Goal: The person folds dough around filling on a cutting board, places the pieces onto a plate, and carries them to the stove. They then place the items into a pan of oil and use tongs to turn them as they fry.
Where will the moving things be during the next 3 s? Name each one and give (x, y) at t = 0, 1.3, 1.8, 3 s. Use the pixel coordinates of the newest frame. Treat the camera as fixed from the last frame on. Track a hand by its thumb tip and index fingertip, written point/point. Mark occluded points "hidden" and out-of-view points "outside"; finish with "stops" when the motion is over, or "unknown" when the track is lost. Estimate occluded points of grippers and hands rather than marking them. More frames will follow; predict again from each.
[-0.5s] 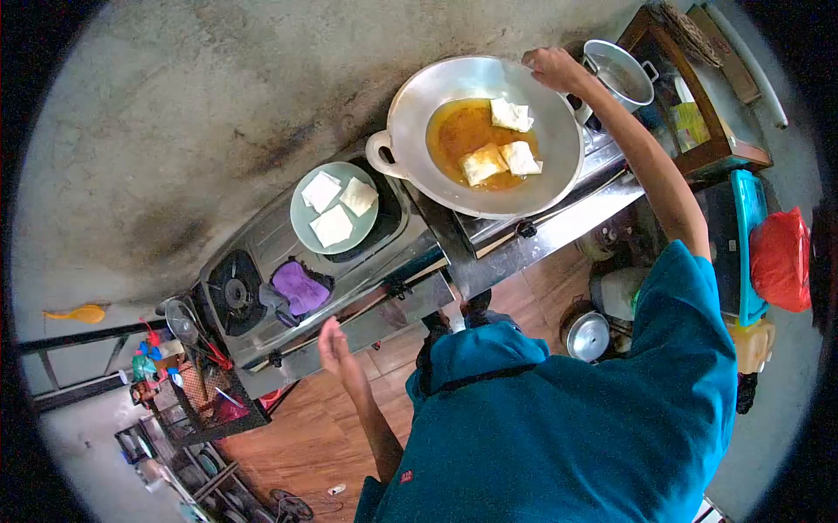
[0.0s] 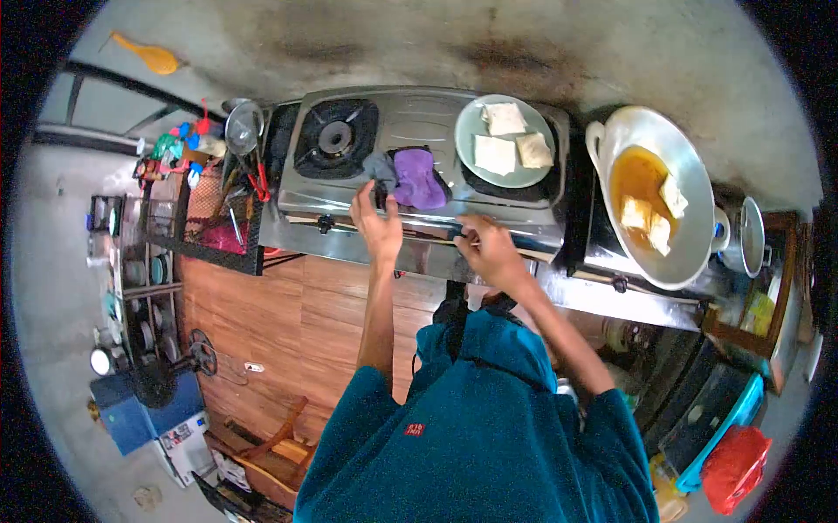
metal tongs with red handles: (257, 175) (243, 179) (236, 199) (732, 248)
left hand: (392, 197)/(372, 182) (219, 259)/(220, 253) (190, 202)/(214, 183) (651, 304)/(654, 284)
right hand: (460, 241)/(461, 222) (234, 201)/(243, 189) (222, 235)/(228, 208) (752, 285)/(756, 262)

